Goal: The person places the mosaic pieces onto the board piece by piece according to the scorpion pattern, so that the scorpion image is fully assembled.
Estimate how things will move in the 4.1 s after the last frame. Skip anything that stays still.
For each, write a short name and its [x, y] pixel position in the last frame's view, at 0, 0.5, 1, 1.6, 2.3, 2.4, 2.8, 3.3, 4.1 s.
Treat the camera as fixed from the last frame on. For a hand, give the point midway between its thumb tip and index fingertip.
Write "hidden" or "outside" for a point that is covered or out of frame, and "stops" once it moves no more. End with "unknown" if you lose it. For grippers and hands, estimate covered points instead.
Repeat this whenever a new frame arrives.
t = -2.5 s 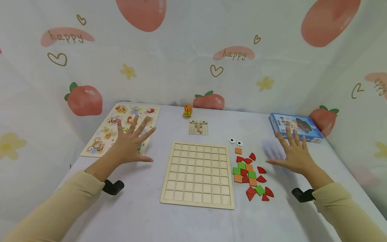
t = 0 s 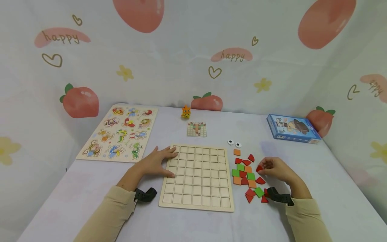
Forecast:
red quarter-circle mosaic piece: [259, 168] [256, 162] [237, 152] [218, 148] [213, 153] stops
right hand: [257, 172] [254, 164] [237, 154] [216, 146] [212, 151] [212, 151] [212, 151] [213, 151] [238, 150]

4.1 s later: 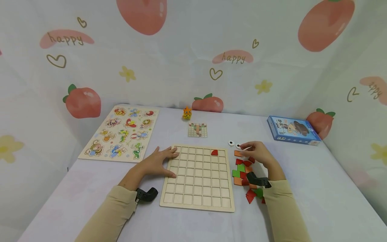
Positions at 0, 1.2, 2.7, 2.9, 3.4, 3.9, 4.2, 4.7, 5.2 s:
red quarter-circle mosaic piece: [252, 160] [252, 158] [221, 158] stops
right hand: [239, 150] [250, 158] [221, 157] [221, 158] [220, 159] [221, 157] [227, 156] [236, 163] [240, 169]

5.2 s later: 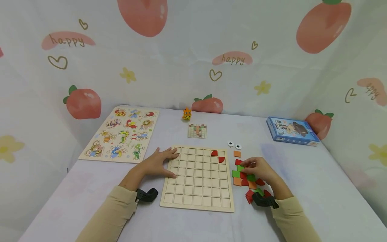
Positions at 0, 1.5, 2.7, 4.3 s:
green square mosaic piece: [241, 169] [227, 162] [214, 159] [215, 160]
right hand: [240, 170] [227, 162] [213, 159] [231, 154]

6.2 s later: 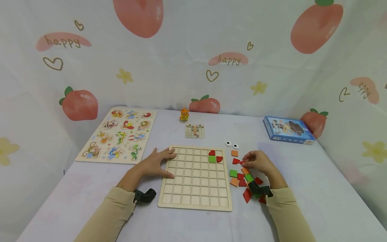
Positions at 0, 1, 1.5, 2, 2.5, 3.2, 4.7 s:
red quarter-circle mosaic piece: [243, 163] [232, 156] [217, 154] [206, 157] stops
right hand: [241, 164] [230, 158] [214, 153] [203, 155] [199, 158] [200, 157] [223, 150]

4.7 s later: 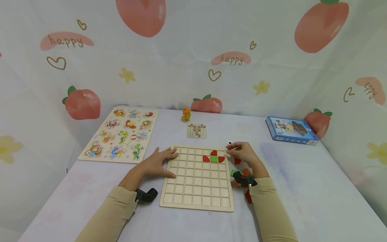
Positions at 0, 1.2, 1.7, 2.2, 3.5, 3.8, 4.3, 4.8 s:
orange square mosaic piece: hidden [237, 153] [232, 152] [222, 152] [199, 156] stops
right hand: [225, 150] [236, 154] [233, 152] [222, 151] [197, 155] stops

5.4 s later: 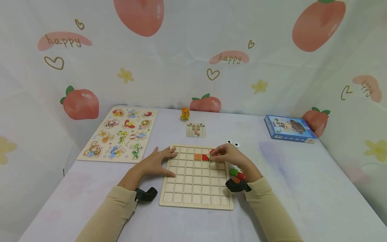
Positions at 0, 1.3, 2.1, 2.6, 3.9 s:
red quarter-circle mosaic piece: [241, 175] [241, 175] [240, 175] [239, 171] [202, 154]
right hand: [209, 158] [238, 174] [237, 177] [237, 172] [198, 154]

